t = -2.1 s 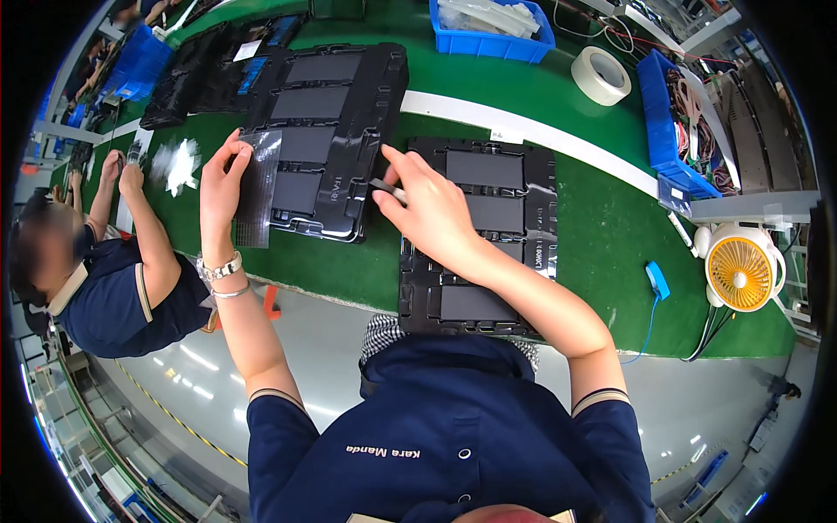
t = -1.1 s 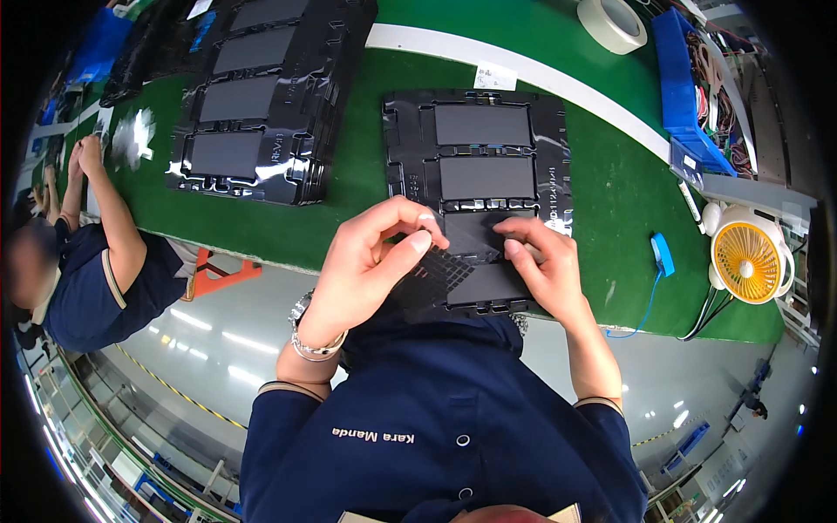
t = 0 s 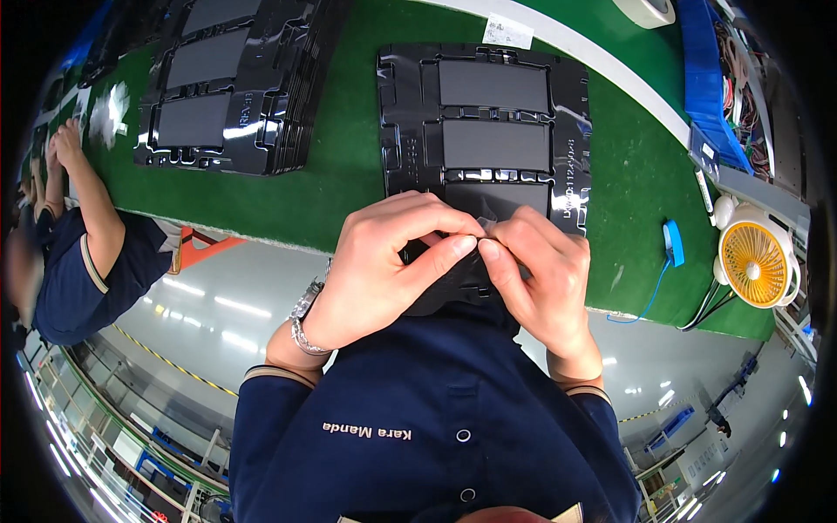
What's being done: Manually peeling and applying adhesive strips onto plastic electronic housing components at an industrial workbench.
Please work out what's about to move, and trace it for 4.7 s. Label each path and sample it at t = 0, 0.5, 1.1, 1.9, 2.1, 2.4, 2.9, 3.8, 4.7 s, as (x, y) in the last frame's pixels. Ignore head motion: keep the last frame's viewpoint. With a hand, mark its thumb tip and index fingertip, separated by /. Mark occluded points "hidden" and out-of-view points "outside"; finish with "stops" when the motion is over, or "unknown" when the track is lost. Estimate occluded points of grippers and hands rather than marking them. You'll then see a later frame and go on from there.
clear sheet of black adhesive strips: (452, 272) (450, 285) (430, 259) (453, 282) (458, 288) (447, 287) (478, 300) (492, 298) (494, 298)
black plastic tray: (487, 174) (485, 175) (477, 147) stops
dark gray rectangular housing panel: (455, 249) (455, 249) (455, 249) (486, 240) (488, 253) (496, 219) (438, 232) stops
left hand: (464, 240)/(468, 232) (451, 246)/(450, 246) (435, 271)/(440, 263) (453, 265)/(460, 258) (460, 266)/(468, 260) (436, 265)/(436, 260) (467, 288)/(472, 282) (469, 292)/(476, 285) (467, 296)/(470, 286)
right hand: (482, 240)/(495, 245) (558, 217)/(558, 228) (541, 174)/(535, 195) (520, 248)/(534, 254) (509, 268)/(528, 272) (539, 240)/(546, 241) (560, 215)/(550, 217) (499, 222)/(496, 219) (494, 224)/(498, 220)

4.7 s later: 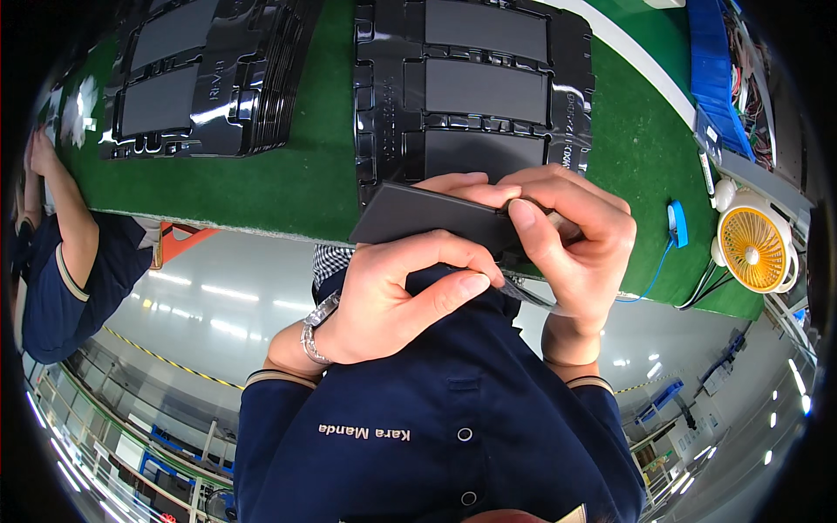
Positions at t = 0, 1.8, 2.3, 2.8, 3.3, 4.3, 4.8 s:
clear sheet of black adhesive strips: (510, 288) (448, 269) (469, 222) (499, 228) (518, 274) (527, 279) (528, 282)
dark gray rectangular housing panel: (445, 220) hidden (485, 237) stops
dark gray rectangular housing panel: (483, 153) (483, 153) (497, 159) (499, 164) (461, 188) (461, 206) (458, 209)
left hand: (481, 286)/(482, 274) (466, 239)/(464, 230) (460, 178)/(464, 175) (473, 199)/(475, 191) (486, 252)/(497, 244) (500, 276)/(501, 270) (497, 272)/(501, 268)
right hand: (510, 205)/(514, 200) (486, 237)/(506, 240) (558, 175)/(564, 183) (533, 173)/(545, 176) (544, 202)/(541, 202) (530, 191)/(523, 190) (517, 194)/(522, 193)

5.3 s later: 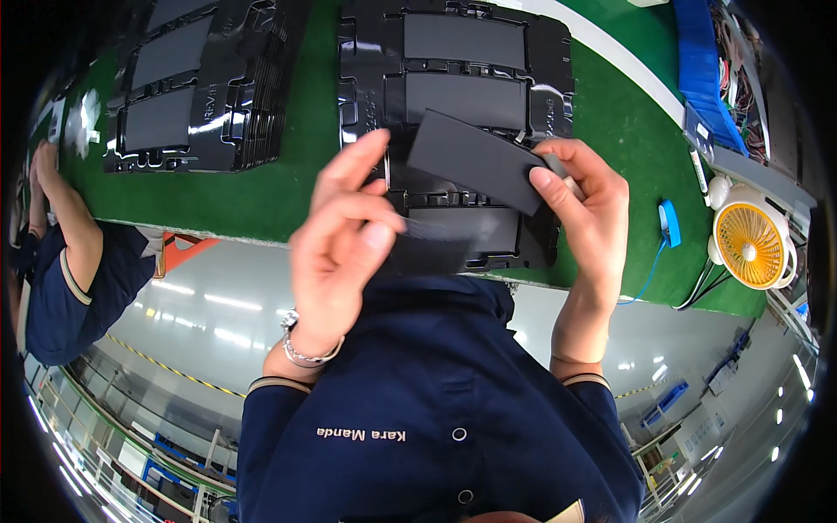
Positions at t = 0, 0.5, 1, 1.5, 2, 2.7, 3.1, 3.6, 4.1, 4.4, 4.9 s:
clear sheet of black adhesive strips: (438, 242) (446, 215) (444, 219) (437, 224) (439, 228) (474, 146) (462, 137) (452, 265) (467, 283) (474, 284) (476, 286)
dark gray rectangular housing panel: (467, 98) (467, 98) (467, 98) (467, 98) (467, 98) (487, 116) (478, 109) (435, 183) (441, 213) stops
left hand: (385, 226)/(397, 219) (403, 198)/(396, 164) (460, 232)/(466, 205) (468, 232)/(470, 219) (471, 227)/(471, 218) (455, 135)/(454, 128) (437, 131)/(441, 125) (457, 240)/(463, 243) (481, 278)/(477, 268) stops
right hand: (531, 173)/(534, 156) (524, 182)/(548, 148) (484, 223)/(509, 204) (483, 221)/(493, 213) (486, 218)/(503, 220) (558, 144)/(559, 152) (526, 130)/(536, 128) (513, 197)/(509, 201) (517, 192)/(507, 188) stops

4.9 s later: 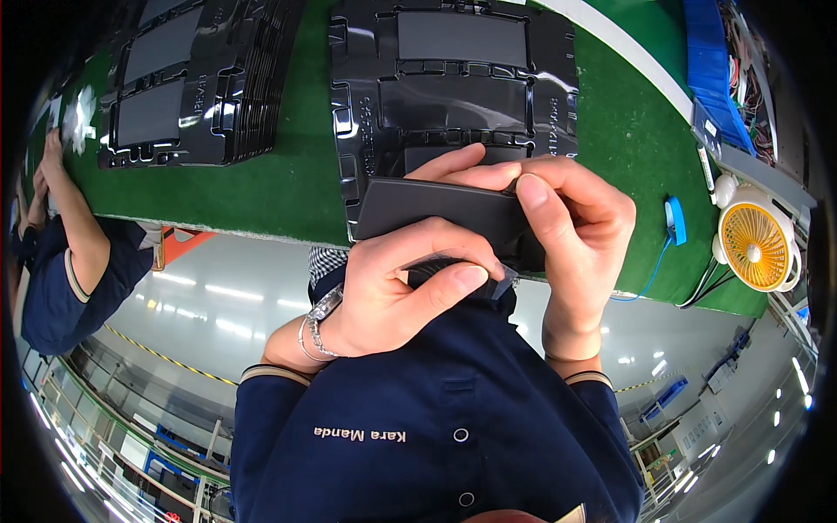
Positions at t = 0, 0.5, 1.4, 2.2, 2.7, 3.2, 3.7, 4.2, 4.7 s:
clear sheet of black adhesive strips: (477, 284) (461, 270) (434, 212) (442, 216) (446, 209) (451, 206) (455, 210) (436, 181) (418, 153)
dark gray rectangular housing panel: (442, 212) (441, 195) (467, 104) stops
dark gray rectangular housing panel: (462, 39) (462, 39) (462, 39) (462, 39) (462, 39) (462, 39) (462, 39) (478, 40) (497, 60)
left hand: (486, 280)/(480, 268) (469, 249)/(476, 246) (443, 185)/(444, 173) (466, 200)/(466, 186) (471, 202)/(468, 190) (474, 199)/(473, 188) (477, 196)/(476, 186) (460, 69)/(454, 58) (448, 76)/(456, 66)
right hand: (519, 180)/(509, 184) (496, 200)/(515, 164) (480, 202)/(492, 196) (482, 198)/(495, 195) (487, 197)/(500, 197) (494, 194)/(503, 193) (497, 189)/(512, 196) (556, 168)/(563, 177) (594, 149)/(599, 156)

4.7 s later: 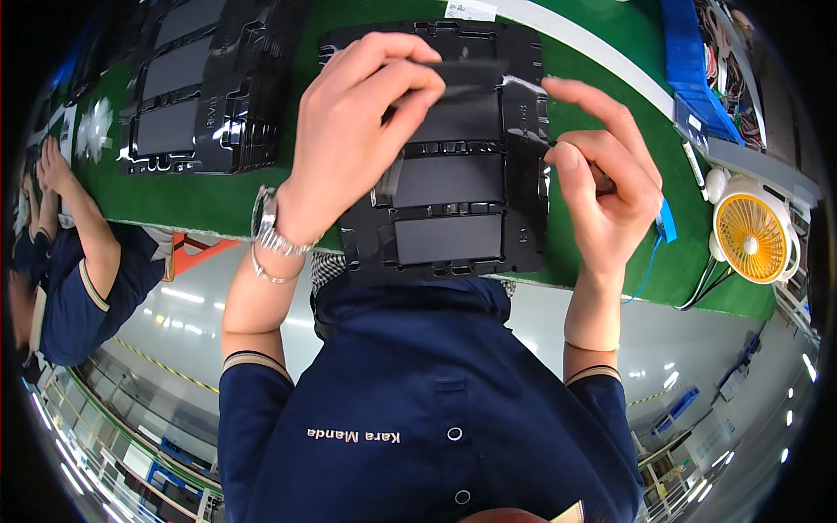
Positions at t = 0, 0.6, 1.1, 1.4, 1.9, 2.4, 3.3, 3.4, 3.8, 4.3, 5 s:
clear sheet of black adhesive strips: (399, 163) (429, 275) (441, 268) (447, 269) (451, 267) (452, 267) (362, 256) (364, 254) (354, 257) (201, 179) (147, 130)
black plastic tray: (441, 148) (441, 148) (441, 148) (441, 148) (441, 148) (441, 148) (437, 147) (440, 147) (447, 139) (352, 74) (187, 99)
dark gray rectangular housing panel: (449, 239) (449, 239) (449, 239) (449, 239) (449, 239) (449, 239) (449, 239) (449, 239) (457, 236) (334, 177) (165, 129)
dark gray rectangular housing panel: (449, 179) (449, 179) (449, 179) (449, 179) (449, 179) (449, 179) (449, 179) (449, 179) (460, 174) (341, 87) (175, 70)
dark gray rectangular housing panel: (458, 120) (458, 120) (458, 120) (458, 120) (458, 120) (458, 120) (458, 120) (458, 120) (456, 107) (363, 4) (188, 23)
dark gray rectangular housing panel: (464, 76) (415, 185) (410, 193) (412, 193) (420, 190) (421, 190) (433, 63) (436, 61) (455, 48) outside outside
left hand: (422, 94)/(428, 84) (431, 259)/(436, 244) (445, 256)/(448, 246) (450, 256)/(453, 245) (456, 255)/(459, 241) (455, 256)/(458, 243) (364, 208)/(358, 204) (369, 206)/(362, 201) (363, 201)/(369, 193) (184, 97)/(205, 78) (143, 87)/(147, 84)
right hand: (554, 146)/(560, 152) (482, 210)/(493, 213) (494, 174)/(488, 176) (484, 172)/(484, 176) (485, 171)/(483, 175) (484, 172)/(483, 176) (471, 42)/(504, 21) (491, 51)/(523, 36) (520, 53)/(533, 51) (607, 56)/(595, 47) (471, 98)/(470, 90)

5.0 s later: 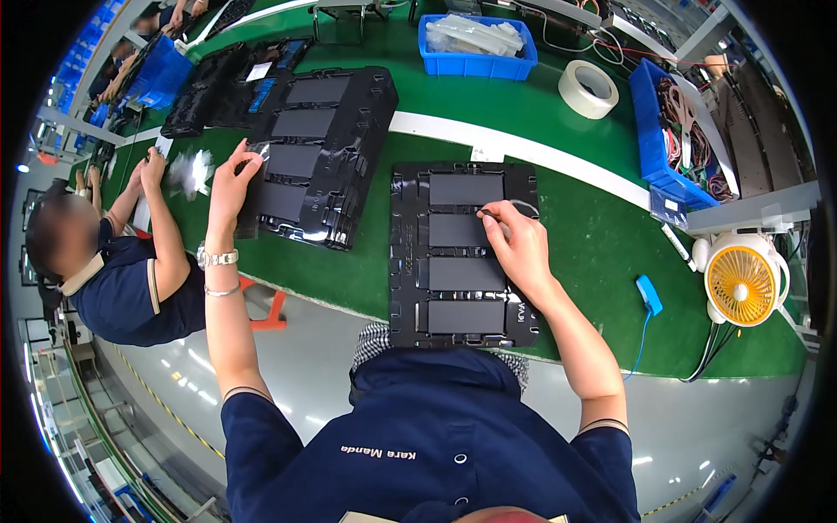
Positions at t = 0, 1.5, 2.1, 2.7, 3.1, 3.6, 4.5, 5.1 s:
clear sheet of black adhesive strips: (251, 194) (444, 307) (448, 328) (451, 347) (452, 342) (459, 342) stops
dark gray rectangular housing panel: (467, 318) hidden (468, 326) (463, 329) (438, 294) (439, 300) stops
left hand: (256, 159)/(256, 157) (457, 295)/(456, 292) (440, 345)/(437, 341) (448, 339)/(447, 332) (447, 331)/(455, 331) (455, 329)/(460, 332) stops
right hand: (488, 217)/(488, 212) (467, 297)/(479, 296) (492, 301)/(496, 307) (487, 341)/(493, 338) (470, 320)/(475, 316) (480, 285)/(478, 282) stops

